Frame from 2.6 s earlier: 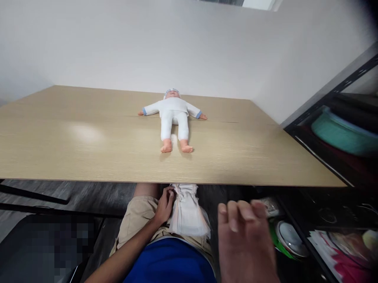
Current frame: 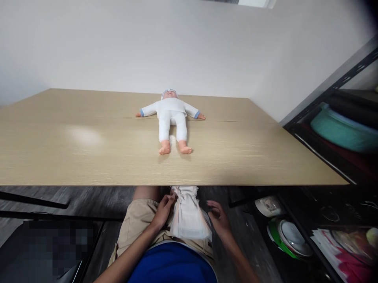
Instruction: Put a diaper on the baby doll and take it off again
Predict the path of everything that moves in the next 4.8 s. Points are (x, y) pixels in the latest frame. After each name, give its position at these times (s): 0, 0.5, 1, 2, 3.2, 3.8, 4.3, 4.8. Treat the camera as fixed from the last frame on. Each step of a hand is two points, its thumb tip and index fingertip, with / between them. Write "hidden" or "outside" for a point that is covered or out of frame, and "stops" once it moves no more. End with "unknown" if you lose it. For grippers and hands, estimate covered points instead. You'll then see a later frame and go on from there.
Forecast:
baby doll in white outfit: (172, 110) (172, 110) (172, 110) (172, 110) (170, 104) (167, 99) (170, 108) (171, 108)
white disposable diaper: (189, 214) (191, 227) (178, 197) (175, 180) (173, 142) (170, 126) (171, 129) (171, 129)
left hand: (174, 195)/(173, 202) (186, 236)/(185, 221) unknown
right hand: (208, 209)/(208, 204) (197, 228)/(197, 212) (185, 196)/(191, 185) (165, 174)/(165, 155) (162, 126)/(164, 117) (178, 116)/(177, 109) (192, 127)/(181, 128) (190, 131)/(182, 130)

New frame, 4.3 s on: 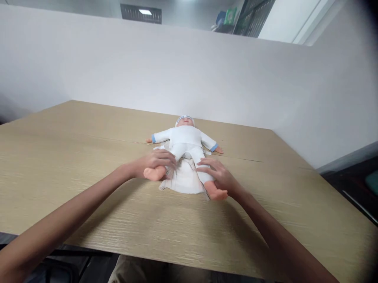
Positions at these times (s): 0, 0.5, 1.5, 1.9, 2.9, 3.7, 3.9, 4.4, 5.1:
baby doll in white outfit: (185, 144) (186, 144) (188, 137) (186, 152) (186, 158) (185, 159) (186, 158) (184, 155) (184, 155)
white disposable diaper: (185, 175) (185, 175) (189, 145) (186, 160) (186, 169) (186, 170) (186, 169) (186, 168) (181, 167)
left hand: (168, 176)/(180, 170) (162, 175)/(176, 177) (185, 128)/(184, 133) (182, 141)/(174, 151) (207, 169)/(203, 157) (205, 174)/(204, 158) (204, 174)/(205, 154) (197, 157)/(203, 145) (161, 161)/(155, 160)

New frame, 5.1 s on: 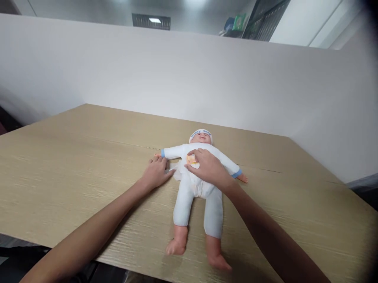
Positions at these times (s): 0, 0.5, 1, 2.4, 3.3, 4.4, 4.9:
left hand: (174, 169)/(168, 168) (186, 155)/(178, 164) (194, 154)/(189, 155) (197, 192)/(193, 190) (195, 191)/(185, 179) (193, 185)/(190, 180) (175, 170)/(174, 162)
right hand: (188, 163)/(189, 157) (188, 165)/(189, 150) (196, 157)/(191, 149) (207, 198)/(206, 197) (212, 192)/(217, 191) (212, 192)/(213, 192) (231, 183)/(231, 175)

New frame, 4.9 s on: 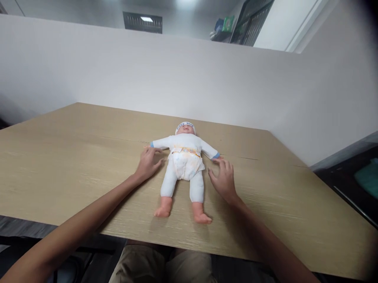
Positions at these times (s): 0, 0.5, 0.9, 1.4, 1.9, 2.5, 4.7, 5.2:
baby doll in white outfit: (185, 153) (187, 152) (185, 154) outside outside outside outside outside
white disposable diaper: (185, 164) (185, 164) (186, 169) outside outside outside hidden (192, 258)
left hand: (163, 159)/(162, 152) (167, 147)/(167, 139) (169, 148)/(165, 145) outside/(171, 264) outside outside outside outside
right hand: (210, 167)/(211, 161) (204, 152)/(207, 145) (204, 152)/(203, 151) (235, 228)/(221, 204) outside/(169, 264) outside unknown

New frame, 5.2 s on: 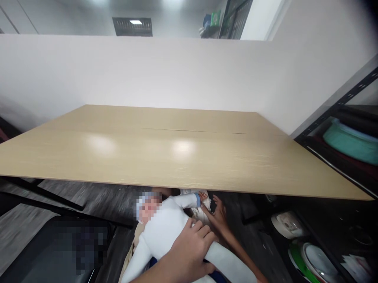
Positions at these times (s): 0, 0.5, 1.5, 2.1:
baby doll in white outfit: (174, 240) (175, 237) (166, 235) (160, 233)
white disposable diaper: (198, 204) (203, 215) (202, 201) (205, 204)
left hand: (216, 271)/(212, 246) (213, 274)/(211, 247) (205, 249)/(207, 247) (200, 248)/(188, 249)
right hand: (203, 202)/(212, 196) (199, 187)/(201, 187) (179, 211)/(178, 201) (168, 203)/(165, 199)

